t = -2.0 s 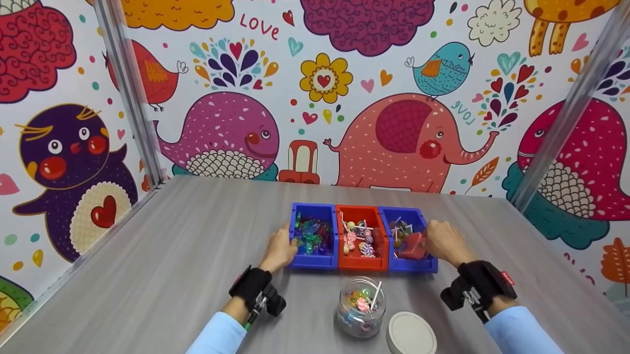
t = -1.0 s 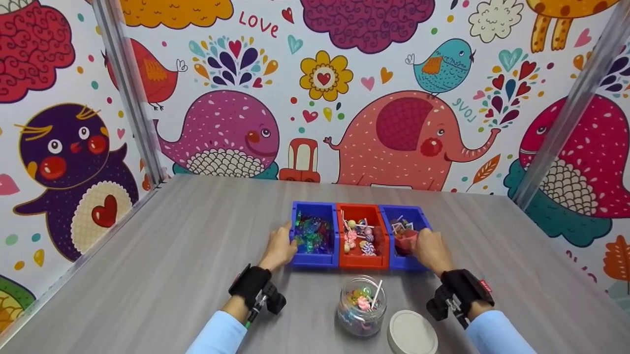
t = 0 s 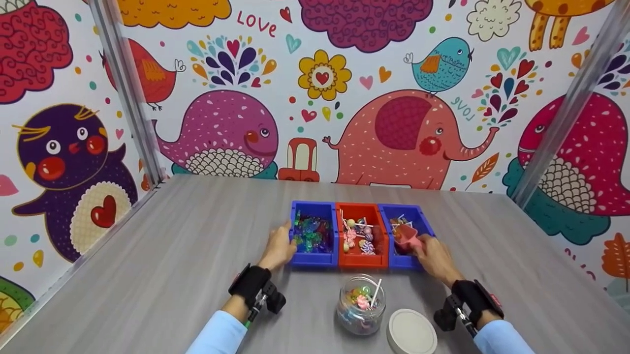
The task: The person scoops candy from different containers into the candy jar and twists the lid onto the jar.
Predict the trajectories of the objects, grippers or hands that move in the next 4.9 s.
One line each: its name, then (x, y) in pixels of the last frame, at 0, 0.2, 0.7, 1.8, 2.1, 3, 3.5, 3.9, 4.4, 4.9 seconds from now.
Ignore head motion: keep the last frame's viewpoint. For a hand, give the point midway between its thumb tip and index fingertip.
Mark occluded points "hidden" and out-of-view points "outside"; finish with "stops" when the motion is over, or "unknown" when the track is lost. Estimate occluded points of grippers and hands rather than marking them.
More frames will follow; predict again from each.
pink plastic scoop: (409, 238) (410, 237) (412, 237) (423, 240) (423, 244) (407, 259) (393, 279) (389, 280) (386, 280) (392, 270)
small bunch of lollipops: hidden hidden (398, 229) (406, 233) (406, 236) (394, 257) (377, 283) (373, 288) (359, 292) (359, 292)
left hand: (290, 234) (290, 234) (291, 234) (309, 229) (325, 237) (357, 294) (358, 301) stops
right hand: (414, 248) (415, 248) (418, 249) (432, 255) (434, 256) (425, 269) (411, 282) (405, 287) (401, 288) (407, 280)

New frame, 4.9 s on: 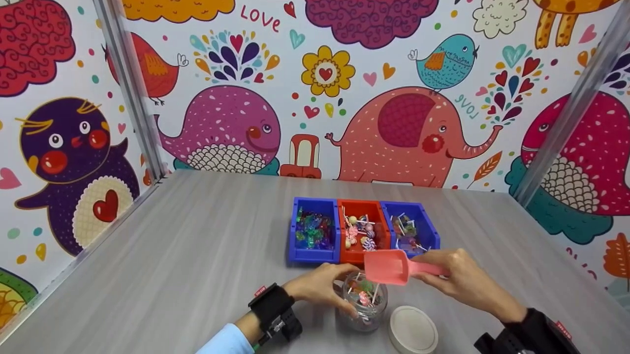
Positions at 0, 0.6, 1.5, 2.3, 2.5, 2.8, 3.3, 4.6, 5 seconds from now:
pink plastic scoop: (395, 267) (413, 231) (415, 242) stops
round white jar lid: (413, 329) (413, 329) (413, 329) (413, 329) (413, 329) (411, 329) (415, 310) (364, 288) (365, 287)
right hand: (410, 277) (428, 246) (426, 254) (430, 259) (424, 268) (399, 327) (404, 316) (354, 294) (353, 293)

